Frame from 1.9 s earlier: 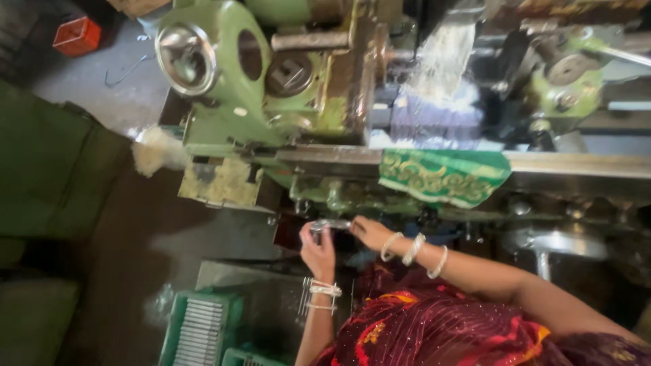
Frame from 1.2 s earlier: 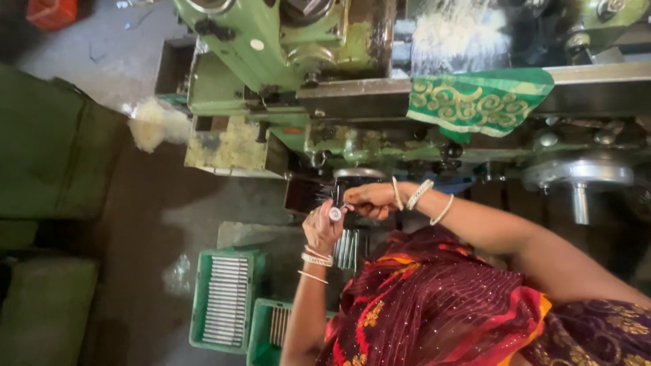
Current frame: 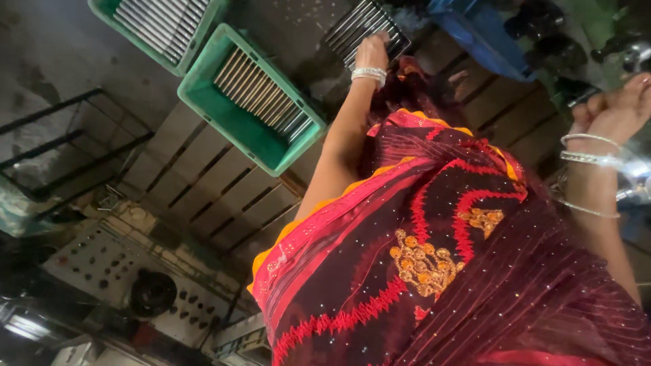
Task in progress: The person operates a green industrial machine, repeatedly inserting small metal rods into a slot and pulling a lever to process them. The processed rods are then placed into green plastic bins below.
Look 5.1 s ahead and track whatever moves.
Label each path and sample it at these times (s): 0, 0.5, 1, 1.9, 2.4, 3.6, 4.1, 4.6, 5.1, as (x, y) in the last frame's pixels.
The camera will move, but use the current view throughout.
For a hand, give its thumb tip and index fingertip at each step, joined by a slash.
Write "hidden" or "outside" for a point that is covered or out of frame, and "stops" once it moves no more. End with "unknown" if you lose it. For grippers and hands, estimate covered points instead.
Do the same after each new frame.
steel rod: hidden hidden hidden outside (482, 34) outside outside outside outside
left hand: (384, 29)/(390, 22) (268, 113)/(259, 119) (307, 136)/(289, 137) (425, 8)/outside outside outside outside unknown
right hand: (645, 79)/(630, 84) (577, 67)/(564, 74) (577, 38)/(563, 49) outside/(532, 16) outside/(524, 4) (595, 9)/(572, 39) outside outside outside

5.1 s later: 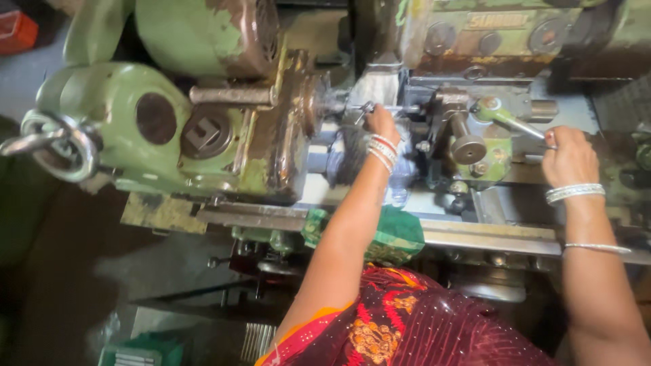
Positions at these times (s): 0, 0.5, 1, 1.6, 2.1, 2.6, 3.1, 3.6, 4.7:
steel lever with black knob: (521, 126) (521, 128) (531, 128) (534, 127) (531, 135) (543, 126) (528, 135) (536, 134) hidden
steel rod: (395, 109) (395, 109) (395, 109) (395, 109) (374, 117) (370, 120) (377, 129) hidden (211, 342)
steel rod: (375, 133) (393, 126) (393, 123) (397, 125) (391, 128) (384, 131) (378, 112) (376, 111) hidden
metal driving clamp: (366, 109) (363, 105) (363, 105) (366, 104) (361, 106) (354, 107) (348, 109) (351, 111) hidden
metal driving clamp: hidden hidden hidden hidden (354, 105) (351, 109) hidden hidden (262, 290)
left hand: (375, 98)/(375, 104) (371, 94)/(374, 94) (371, 94)/(375, 95) (371, 92)/(372, 97) (364, 88)/(366, 93) (354, 94)/(363, 100) (348, 89)/(358, 87) (404, 118)/(390, 113) (249, 305)/(241, 299)
right hand: (553, 142)/(550, 141) (554, 151)/(549, 144) (562, 148)/(557, 148) (564, 146)/(561, 148) (559, 156)/(557, 154) (569, 132)/(559, 127) (557, 162)/(554, 155) outside (281, 275)/(280, 280)

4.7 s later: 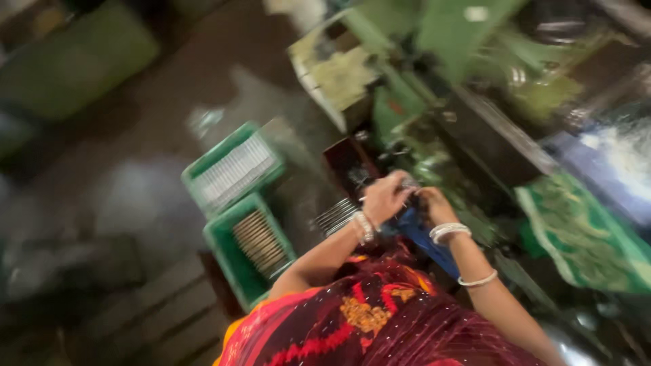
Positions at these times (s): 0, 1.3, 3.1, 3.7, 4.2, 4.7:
steel rod: (407, 184) (327, 210) hidden hidden hidden hidden
steel rod: hidden hidden (335, 168) (386, 209) (362, 211) (363, 215)
metal driving clamp: (414, 188) hidden (415, 184) (404, 188) (372, 210) (375, 209)
left hand: (412, 189)/(408, 178) (327, 218)/(330, 206) (340, 183)/(340, 178) (405, 186)/(408, 181) (379, 211)/(367, 205) (383, 210)/(356, 209)
right hand: (426, 192)/(420, 195) (517, 239)/(514, 245) (427, 180)/(420, 188) (425, 191)/(421, 194) (379, 209)/(375, 226) (416, 214)/(404, 222)

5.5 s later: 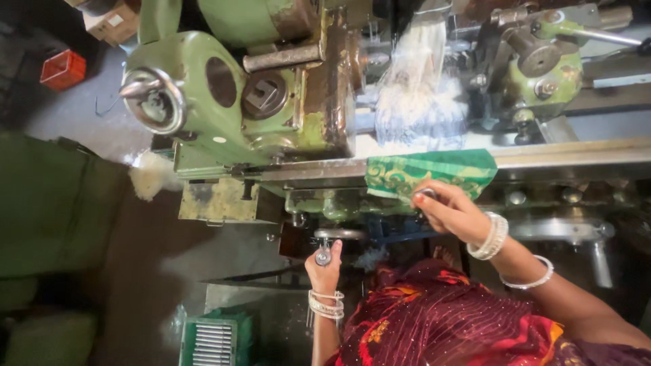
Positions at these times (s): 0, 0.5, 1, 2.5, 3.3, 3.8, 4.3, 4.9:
steel lever with black knob: (606, 37) (606, 37) (613, 33) (609, 34) (613, 32) (624, 28) (625, 33) (618, 39)
steel rod: hidden (497, 7) (497, 7) (497, 7) (497, 7) (475, 13) (480, 22) (494, 17)
steel rod: (322, 256) (369, 212) (444, 68) (449, 60) hidden hidden (437, 50) (433, 56)
metal driving clamp: (324, 243) (374, 197) (406, 51) (413, 48) (419, 43) (412, 59) (402, 55) (402, 58)
small metal key: (425, 194) (558, 119) hidden (650, 48) outside hidden hidden hidden
left hand: (338, 243)/(337, 259) (393, 194)/(383, 207) (428, 20)/(427, 29) (418, 33)/(419, 41) (421, 24)/(425, 32) (413, 36)/(418, 43) (407, 34)/(415, 39) (398, 36)/(408, 37)
right hand: (422, 199)/(416, 205) (563, 116)/(561, 120) outside outside/(645, 39) outside outside outside outside

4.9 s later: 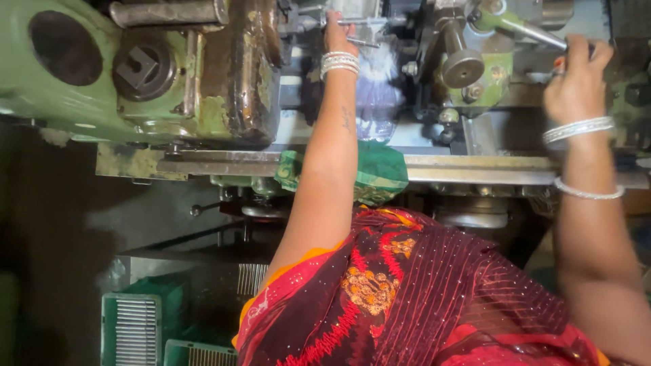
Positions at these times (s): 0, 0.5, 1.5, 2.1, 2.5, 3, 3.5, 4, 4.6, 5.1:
steel lever with black knob: (539, 35) (549, 15) stops
steel rod: (361, 43) (309, 117) (228, 233) (236, 274) (246, 270) (261, 280) hidden hidden hidden hidden
steel rod: hidden hidden hidden hidden hidden hidden hidden hidden (257, 361) (240, 244)
metal driving clamp: hidden hidden (235, 221) (250, 259) (255, 260) (337, 195) hidden hidden (314, 193) (266, 215)
left hand: outside (373, 3)/(364, 9) (236, 221)/(225, 221) (247, 266)/(233, 258) (256, 257)/(241, 251) (269, 277)/(263, 270) (208, 328)/(206, 330) (265, 361)/outside (258, 351)/(257, 355) (237, 253)/(241, 240)

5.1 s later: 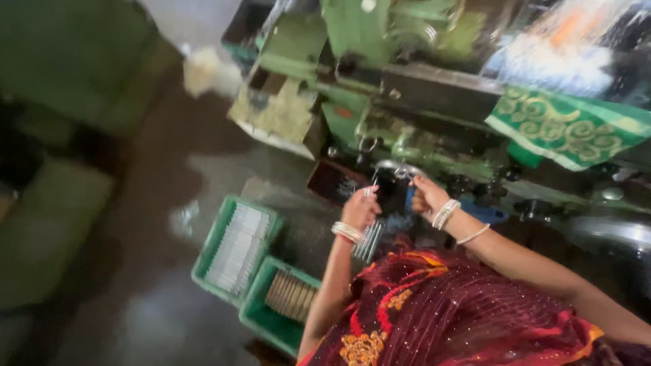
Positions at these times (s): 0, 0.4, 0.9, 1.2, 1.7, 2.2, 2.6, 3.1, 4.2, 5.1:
steel rod: (371, 190) (394, 198) (390, 196) (386, 194) (406, 173) (425, 197) (503, 130) (601, 24) (617, 13) (623, 10)
metal driving clamp: (403, 174) (400, 169) (399, 169) (397, 168) (412, 174) (465, 146) (522, 115) outside outside outside
small metal key: hidden hidden hidden (411, 174) (455, 167) (513, 157) (573, 147) hidden outside outside
left hand: (368, 196)/(372, 188) (399, 175)/(398, 165) (400, 174)/(399, 162) (398, 172)/(396, 161) (423, 176)/(408, 163) (437, 190)/(420, 196) (544, 113)/(503, 122) outside outside outside
right hand: (416, 176)/(413, 185) (417, 174)/(413, 176) (417, 169)/(414, 170) (418, 170)/(416, 172) (421, 176)/(419, 183) (435, 192)/(429, 211) (574, 157)/(569, 158) outside outside outside

